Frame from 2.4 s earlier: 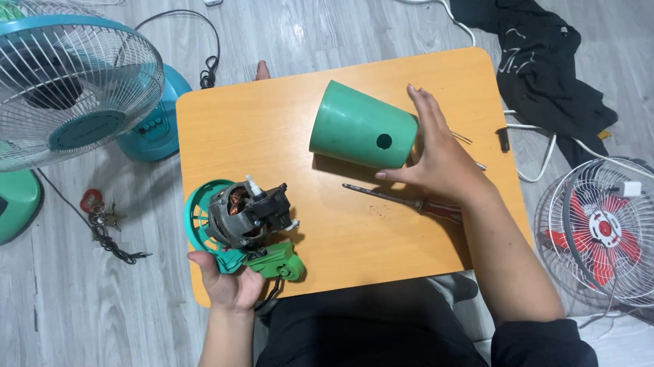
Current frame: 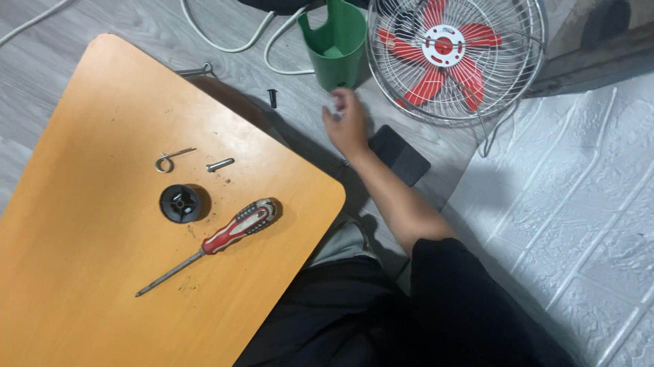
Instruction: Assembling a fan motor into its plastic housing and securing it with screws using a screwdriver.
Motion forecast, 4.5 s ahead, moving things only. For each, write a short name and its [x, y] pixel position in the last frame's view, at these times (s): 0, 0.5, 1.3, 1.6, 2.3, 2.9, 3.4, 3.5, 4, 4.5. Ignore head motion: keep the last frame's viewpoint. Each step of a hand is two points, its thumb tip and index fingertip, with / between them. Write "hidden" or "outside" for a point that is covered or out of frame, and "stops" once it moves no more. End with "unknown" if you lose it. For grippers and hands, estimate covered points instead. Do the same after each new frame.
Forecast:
green plastic motor housing: [335, 46] [335, 46] [335, 46] [335, 46] [320, 16] outside [343, 48] [297, 91] [122, 320] [120, 348]
small black pull knob: [273, 98] [278, 108] [173, 183] [188, 169] stops
right hand: [323, 112]/[331, 94] [287, 105]/[287, 103] [193, 179]/[188, 166] [204, 154]/[192, 135] [328, 61]/[350, 6] [350, 29]/outside [422, 71]/[359, 4] [373, 113]/[311, 43] [137, 266]/[93, 199] [119, 313]/[106, 244]

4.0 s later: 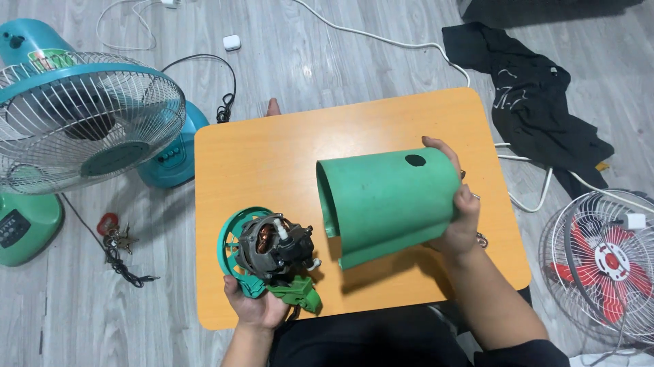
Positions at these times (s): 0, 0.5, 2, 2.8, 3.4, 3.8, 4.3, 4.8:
green plastic motor housing: [388, 206] [367, 217] [313, 254] [318, 250] [300, 251] stops
fan motor with teal front plate: [269, 248] [270, 244] [261, 252] [257, 250] [250, 250] [246, 252] stops
left hand: [223, 331]/[256, 284] [243, 282]/[265, 246] [271, 299]/[281, 249] [258, 291]/[277, 253] [253, 290]/[279, 263] [256, 294]/[274, 262] [256, 293]/[277, 261] [251, 297]/[275, 262]
right hand: [467, 192]/[434, 142] [421, 202]/[399, 164] [350, 274]/[347, 218] [359, 275]/[359, 220] [337, 268]/[337, 213] [337, 261]/[337, 207] [337, 267]/[334, 214] [333, 267]/[330, 211]

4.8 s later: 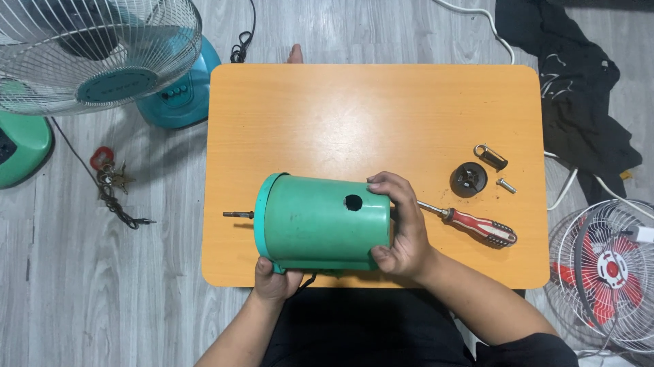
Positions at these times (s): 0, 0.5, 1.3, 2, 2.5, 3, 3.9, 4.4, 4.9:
green plastic motor housing: [328, 222] [318, 222] [323, 224] [322, 226] [325, 226] [318, 224] [313, 224] [319, 233] [329, 235]
fan motor with teal front plate: [262, 216] [253, 216] [257, 218] [253, 222] [257, 224] [258, 219] [259, 221] [261, 225] [274, 227]
left hand: [264, 262]/[290, 228] [250, 256]/[281, 225] [253, 258]/[282, 228] [250, 265]/[282, 237] [250, 259]/[284, 229] [244, 262]/[286, 229] [268, 240]/[310, 244] [250, 260]/[286, 226] [248, 242]/[271, 211]
right hand: [370, 248]/[372, 187] [356, 260]/[358, 185] [368, 261]/[367, 190] [363, 265]/[363, 190] [369, 268]/[367, 196] [358, 266]/[361, 193] [355, 264]/[358, 193] [359, 282]/[358, 220] [371, 282]/[367, 225]

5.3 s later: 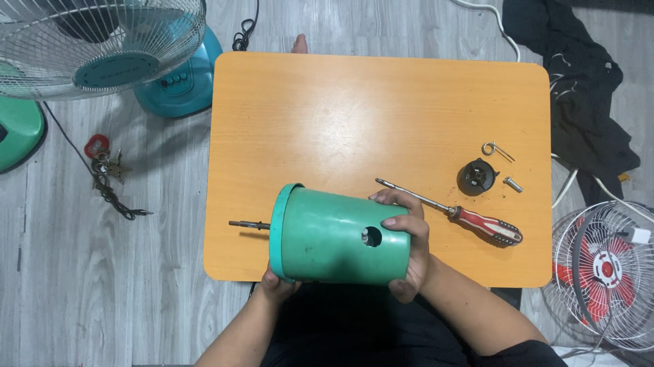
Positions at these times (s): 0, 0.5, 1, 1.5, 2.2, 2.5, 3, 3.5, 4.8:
green plastic motor housing: [345, 236] [357, 236] [351, 238] [349, 229] [353, 206] [347, 208] [343, 208] stops
fan motor with teal front plate: [277, 229] [293, 227] [277, 224] [290, 217] [302, 193] [298, 193] [296, 185] stops
small black pull knob: [488, 167] [488, 167] [488, 167] [488, 167] [488, 167] [488, 167] [488, 167] hidden [466, 175]
left hand: [268, 246]/[290, 196] [284, 261]/[292, 195] [268, 250]/[306, 223] [278, 236]/[304, 205] [344, 252]/[279, 200] [337, 249]/[288, 211] [380, 259]/[312, 200] [365, 249]/[322, 202] [361, 247]/[326, 202]
right hand: [389, 281]/[384, 224] [389, 277]/[395, 210] [390, 283]/[392, 218] [382, 251]/[387, 197] [387, 224]/[394, 176] [371, 224]/[383, 181] [362, 230]/[379, 187] [480, 185]/[481, 166] [470, 186]/[473, 165]

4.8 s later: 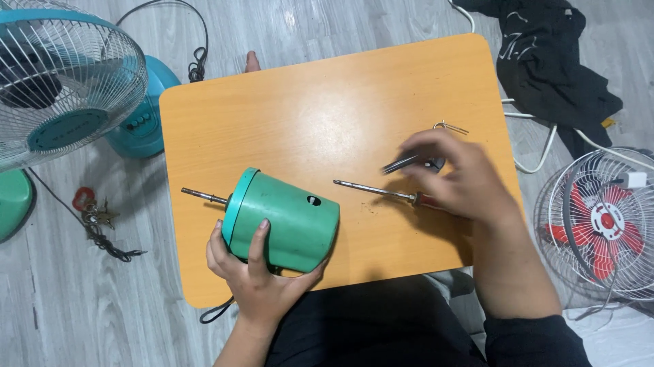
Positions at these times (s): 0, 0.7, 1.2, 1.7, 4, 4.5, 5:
green plastic motor housing: [286, 222] [287, 219] [289, 213] [292, 219] [271, 316] [255, 321] [268, 295]
fan motor with teal front plate: [235, 206] [235, 203] [236, 199] [238, 207] [184, 328] [174, 332] [197, 298]
small black pull knob: [400, 164] [318, 188] [319, 180] [325, 183] [320, 326] [305, 296] [295, 275]
left hand: [322, 254]/[264, 221] [326, 253]/[266, 218] [330, 257]/[254, 215] [326, 263]/[251, 224] unknown
right hand: [407, 175]/[403, 154] [325, 186]/[314, 169] [326, 178]/[315, 164] [330, 180]/[321, 166] [328, 342]/[300, 353] [298, 348]/[266, 349] [302, 340]/[261, 321]

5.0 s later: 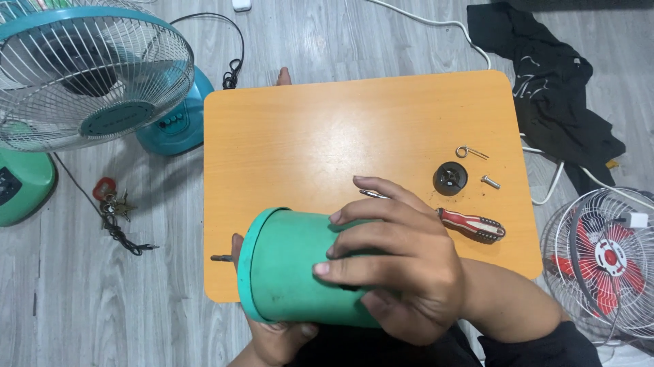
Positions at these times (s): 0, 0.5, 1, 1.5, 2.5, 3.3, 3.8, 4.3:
green plastic motor housing: [312, 268] [310, 256] [324, 252] [322, 244] [317, 230] [317, 207] [316, 206] [307, 206]
fan motor with teal front plate: [247, 263] [235, 247] [263, 233] [285, 211] [279, 200] [277, 184] [277, 180] [268, 181]
small black pull knob: [341, 250] [329, 239] [347, 224] [353, 231] [348, 216] [351, 185] [349, 185] [341, 186]
red-handled screwdriver: [448, 217] [448, 217] [448, 217] [448, 217] [448, 217] [448, 217] [445, 209] [525, 224]
left hand: outside/[251, 322] [288, 299]/[238, 220] [301, 272]/[269, 210] [291, 227]/[282, 194] [303, 244]/[281, 192] [319, 229]/[256, 183] [332, 263]/[302, 227] [326, 261]/[311, 234]
right hand: [363, 293]/[324, 275] [370, 298]/[344, 213] [372, 275]/[349, 213] [362, 296]/[335, 214] [347, 282]/[337, 184] [354, 246]/[359, 163] [463, 234]/[477, 205] [570, 254]/[608, 235]

